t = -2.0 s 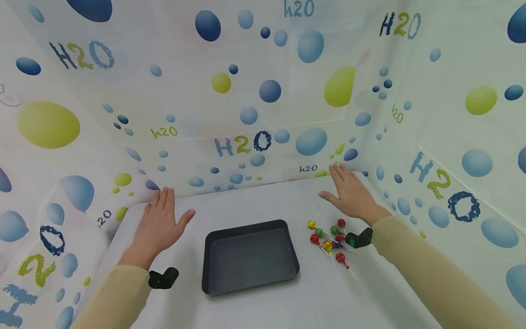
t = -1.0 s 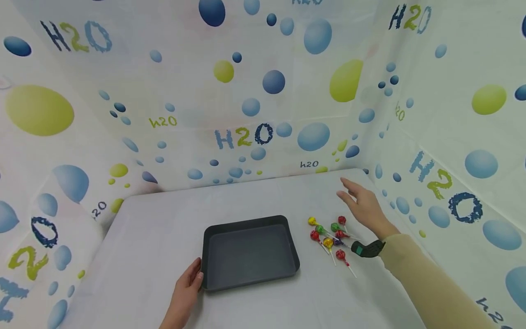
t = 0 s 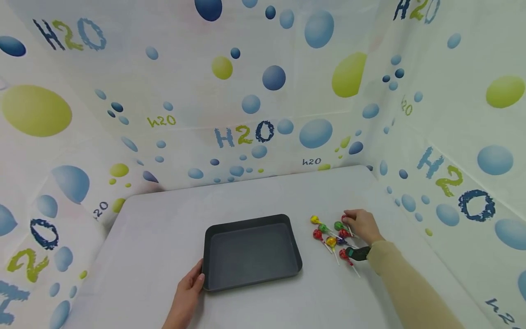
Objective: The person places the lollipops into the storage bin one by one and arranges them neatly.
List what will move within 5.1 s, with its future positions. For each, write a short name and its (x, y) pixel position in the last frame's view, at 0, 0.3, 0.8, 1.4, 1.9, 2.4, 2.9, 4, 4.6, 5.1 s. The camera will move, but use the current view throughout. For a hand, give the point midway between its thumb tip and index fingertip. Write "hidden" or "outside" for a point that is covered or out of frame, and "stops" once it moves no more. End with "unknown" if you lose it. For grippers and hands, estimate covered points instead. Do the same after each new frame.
red lollipop: (346, 220) (346, 220) (350, 215) (328, 203) (260, 219) (226, 244) (212, 239) stops
right hand: (337, 217) (337, 218) (341, 214) (320, 200) (253, 215) (216, 242) (204, 239) (208, 235) (260, 208) (330, 211)

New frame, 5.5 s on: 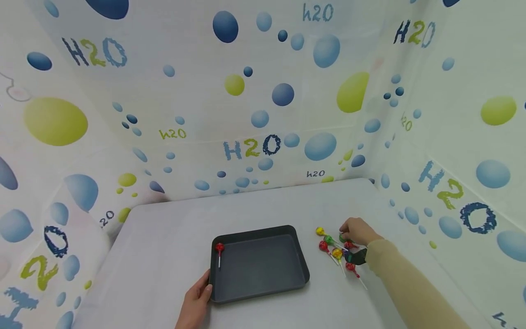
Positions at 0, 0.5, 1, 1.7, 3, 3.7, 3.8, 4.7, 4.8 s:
green lollipop: (344, 238) (344, 237) (341, 223) (296, 221) (229, 247) (229, 247) (229, 247) (227, 241) (227, 241)
right hand: (335, 236) (335, 236) (332, 223) (287, 218) (220, 244) (223, 243) (224, 243) (321, 213) (330, 214)

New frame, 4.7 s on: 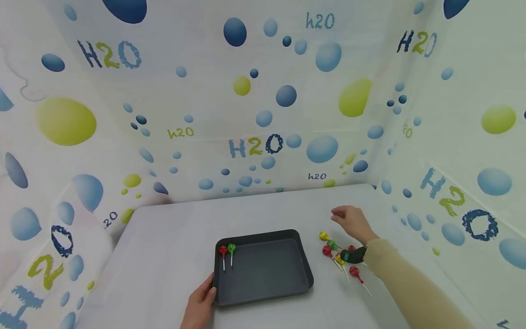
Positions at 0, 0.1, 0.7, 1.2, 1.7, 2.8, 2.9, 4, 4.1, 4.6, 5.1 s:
red lollipop: (352, 249) (352, 249) (347, 248) (344, 245) (336, 228) (248, 233) (243, 237) (235, 239) stops
right hand: (325, 216) (333, 218) (338, 245) (335, 246) (328, 229) (239, 233) (235, 235) (229, 237) (228, 237) (231, 235) (278, 213)

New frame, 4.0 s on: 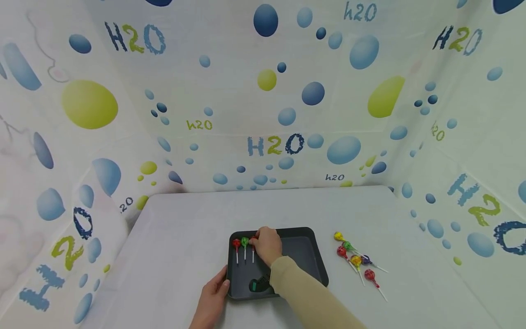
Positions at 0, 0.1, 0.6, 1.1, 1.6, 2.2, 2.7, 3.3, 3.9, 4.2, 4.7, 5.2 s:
yellow lollipop: (339, 237) (339, 237) (339, 237) (339, 237) (339, 237) (335, 235) (337, 227) (326, 211) (268, 235) (262, 241) stops
right hand: (246, 241) (246, 241) (248, 239) (298, 217) (337, 223) (328, 235) (329, 226) (319, 209) (261, 234) (255, 238) stops

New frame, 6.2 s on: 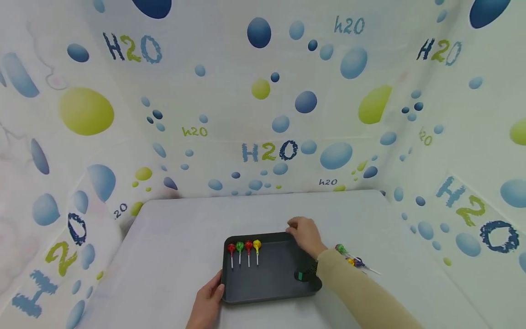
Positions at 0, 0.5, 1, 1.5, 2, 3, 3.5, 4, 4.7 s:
purple lollipop: (358, 263) (359, 262) (360, 261) (359, 260) (367, 259) (305, 230) (270, 245) (266, 246) (266, 246)
right hand: (281, 226) (340, 224) (351, 254) (350, 260) (359, 258) (299, 231) (264, 244) (258, 248) (258, 249)

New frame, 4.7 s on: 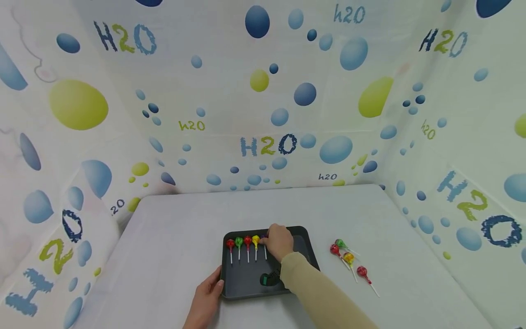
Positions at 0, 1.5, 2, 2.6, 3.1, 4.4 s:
green lollipop: (340, 244) (340, 244) (339, 240) (340, 239) (330, 220) (273, 237)
right hand: (256, 244) (331, 223) (332, 240) (332, 240) (321, 220) (266, 236)

